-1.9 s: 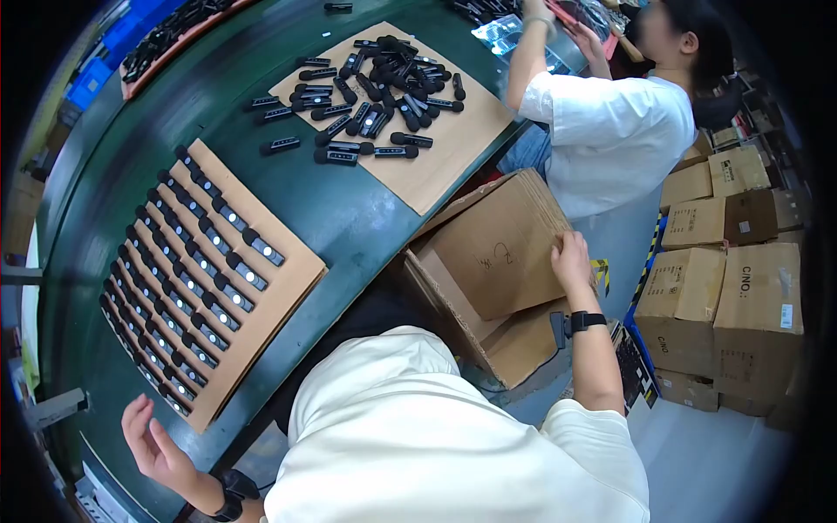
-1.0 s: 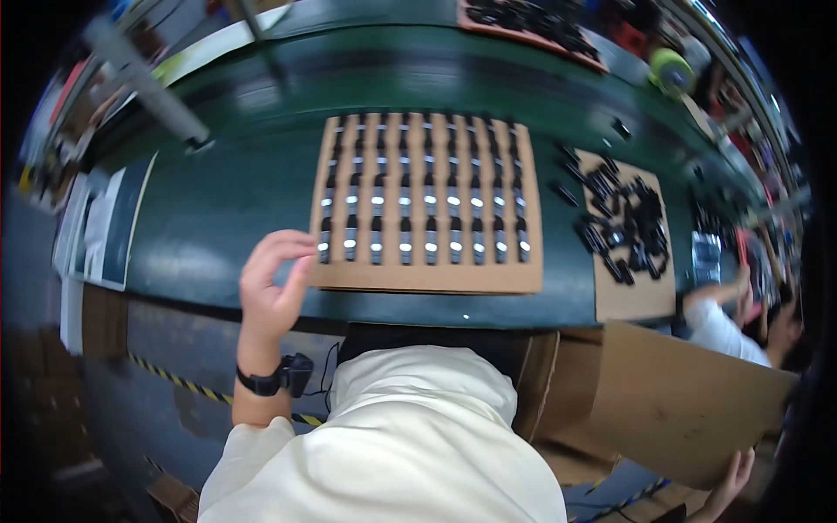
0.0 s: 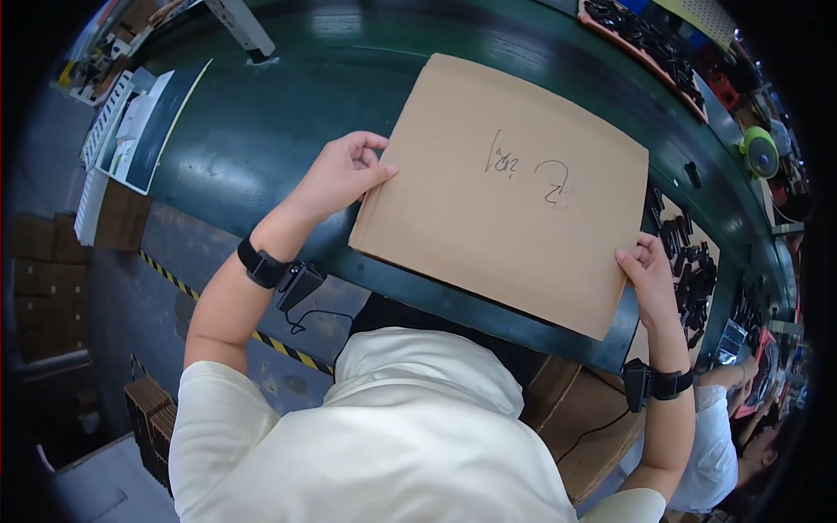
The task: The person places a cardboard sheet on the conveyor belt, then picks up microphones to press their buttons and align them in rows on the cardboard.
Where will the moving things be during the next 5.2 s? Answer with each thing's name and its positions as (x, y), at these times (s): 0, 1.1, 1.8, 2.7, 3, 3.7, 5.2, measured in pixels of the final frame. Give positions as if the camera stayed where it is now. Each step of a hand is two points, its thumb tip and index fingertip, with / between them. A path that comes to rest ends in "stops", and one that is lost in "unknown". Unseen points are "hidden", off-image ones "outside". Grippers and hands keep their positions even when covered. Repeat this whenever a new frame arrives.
cardboard sheet with handwriting: (510, 190) (505, 191) (507, 191) (379, 162) (321, 154) (266, 142) (229, 142)
left hand: (396, 169)/(391, 152) (447, 154)/(426, 161) (437, 162)/(414, 163) (293, 140)/(288, 141) (237, 139)/(237, 142) (191, 132)/(194, 132) (137, 140)/(139, 143)
right hand: (618, 250)/(625, 237) (607, 233)/(596, 233) (611, 232)/(597, 232) (475, 172)/(472, 184) (389, 145)/(394, 161) (288, 130)/(296, 146) (279, 131)/(276, 113)

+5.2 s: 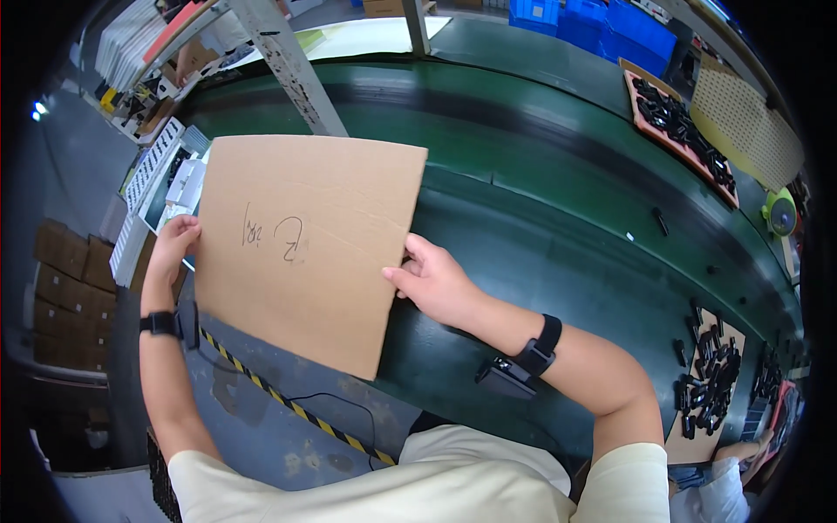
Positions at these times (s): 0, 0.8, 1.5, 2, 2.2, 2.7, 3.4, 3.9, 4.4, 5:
cardboard sheet with handwriting: (298, 242) (565, 334) stops
small black microphone: (660, 222) (660, 222) (660, 222) (660, 222) (660, 222) (660, 222) (660, 222) (568, 176) (577, 253) (605, 335)
left hand: (196, 226)/(198, 228) (493, 326)/(494, 303) (370, 339)/(320, 335) (356, 330)/(299, 326) (356, 329)/(299, 324) (348, 333)/(292, 326) (566, 299)/(570, 289) (559, 293)/(563, 283) (558, 296)/(558, 285) (576, 344)/(589, 316)
right hand: (384, 274)/(375, 248) (626, 388)/(652, 346) (629, 373)/(651, 339) (631, 381)/(653, 344) (631, 382)/(653, 344) (629, 383)/(652, 347) (625, 384)/(648, 349) (564, 187)/(574, 175) (587, 259)/(578, 250) (585, 348)/(592, 328)

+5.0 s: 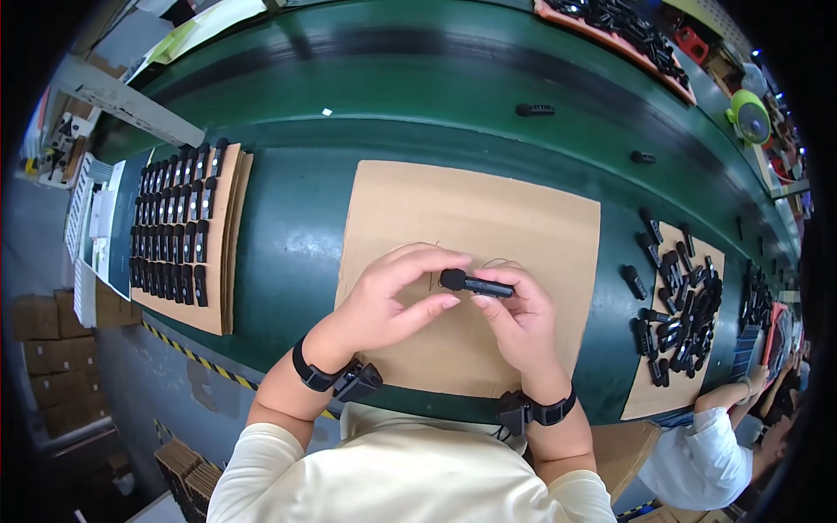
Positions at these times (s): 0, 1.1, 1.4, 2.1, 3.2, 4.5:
small black microphone: (476, 284) (469, 290) (469, 292) (470, 302) (367, 183) (375, 186)
left hand: (448, 297)/(460, 256) (452, 306)/(460, 281) (452, 307)/(461, 285) (457, 309)/(465, 289) (442, 311)/(433, 266) (442, 301)/(435, 268)
right hand: (471, 297)/(475, 270) (469, 303)/(479, 276) (471, 304)/(478, 281) (466, 313)/(480, 297) (408, 201)/(401, 186) (400, 206)/(388, 162)

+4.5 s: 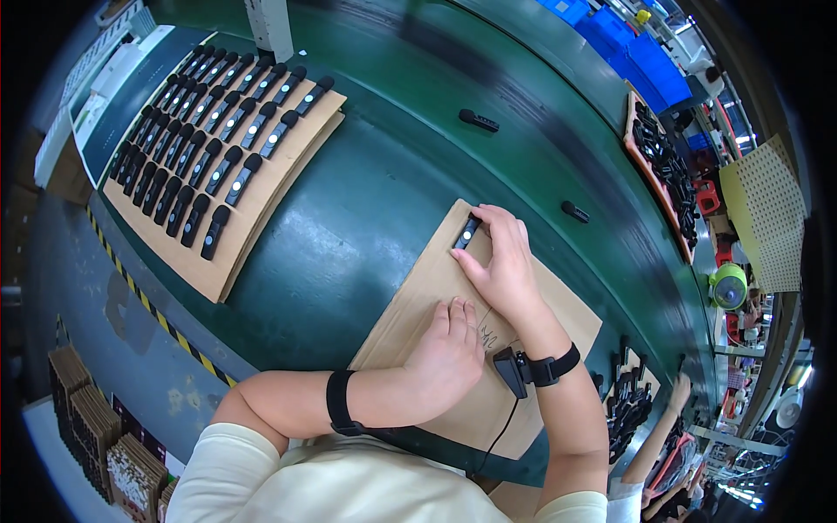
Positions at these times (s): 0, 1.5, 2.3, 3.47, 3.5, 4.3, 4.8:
small black microphone: (479, 120) (436, 92) (529, 368) (512, 373) (512, 372) (506, 318) (486, 264)
small black microphone: (574, 211) (575, 219) (545, 383) (531, 393) (532, 394) (536, 345) (534, 341)
left hand: (463, 355)/(467, 323) (424, 97)/(414, 85) (497, 369)/(517, 348) (491, 379)/(512, 361) (489, 378)/(510, 361) (478, 317)/(497, 309) (454, 266)/(474, 260)
right hand: (460, 254)/(477, 212) (574, 229)/(573, 210) (517, 374)/(535, 358) (501, 378)/(522, 368) (501, 378)/(521, 369) (529, 336)/(528, 329) (527, 334)/(525, 328)

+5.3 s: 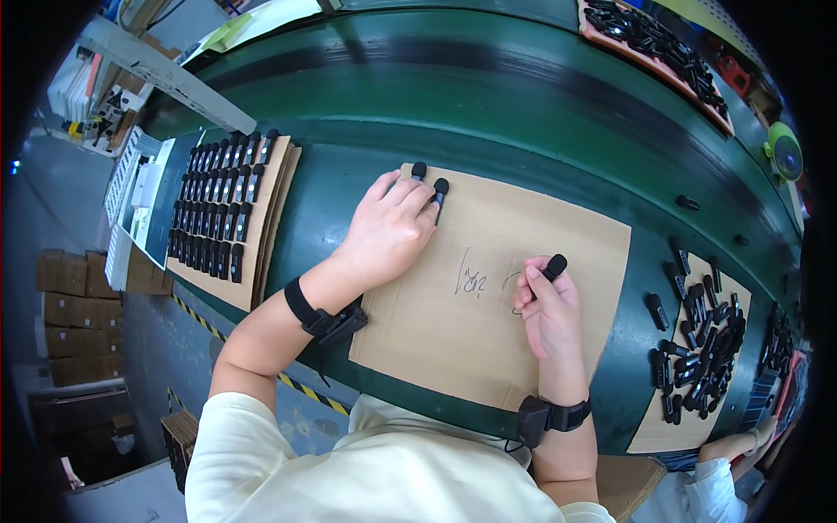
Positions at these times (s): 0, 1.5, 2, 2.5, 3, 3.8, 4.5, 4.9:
small black microphone: (548, 275) (504, 292) (498, 296) (493, 296) (501, 303) (464, 206) (464, 194) (464, 194)
small black microphone: (687, 201) (687, 201) (687, 201) (687, 201) (687, 201) (687, 201) (687, 201) (544, 135)
left hand: (427, 225)/(433, 208) (486, 308)/(494, 280) (484, 308)/(494, 283) (485, 308)/(491, 284) (489, 317)/(498, 293) (471, 300)/(468, 295) (470, 297)/(466, 297) (472, 291)/(467, 295)
right hand: (531, 269)/(529, 263) (501, 306)/(510, 278) (501, 309)/(511, 282) (499, 309)/(508, 289) (501, 313)/(511, 298) (481, 234)/(476, 217) (497, 198)/(497, 178) (563, 145)/(567, 130)

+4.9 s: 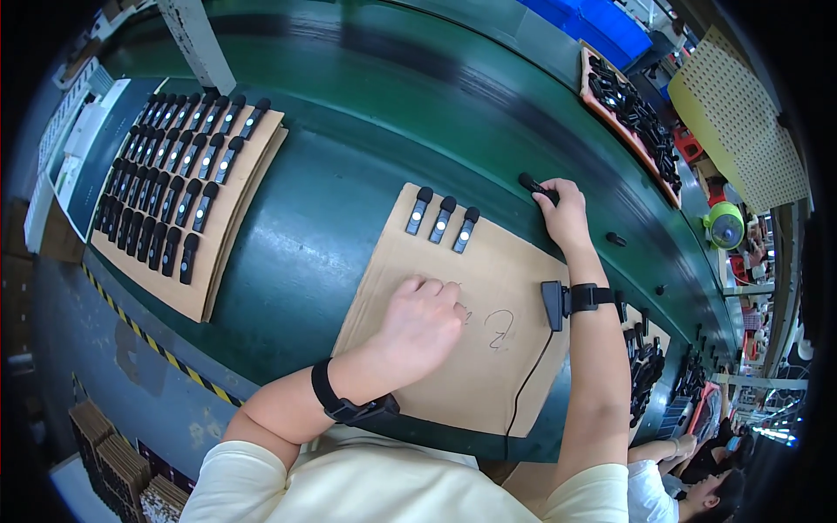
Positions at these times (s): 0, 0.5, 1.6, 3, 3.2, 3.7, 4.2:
small black microphone: (538, 188) (507, 298) (498, 345) (475, 261) (480, 248) (484, 240) (484, 240)
small black microphone: (616, 239) (616, 239) (616, 239) (616, 239) (616, 239) (616, 239) (529, 168)
left hand: (450, 322)/(444, 325) (446, 318)/(443, 314) (479, 352)/(498, 332) (459, 336)/(456, 318) stops
right hand: (539, 194)/(546, 182) (500, 315)/(507, 289) (488, 349)/(508, 332) (474, 289)/(475, 273) (476, 276)/(477, 258) (500, 243)/(507, 224) (537, 180)/(543, 162)

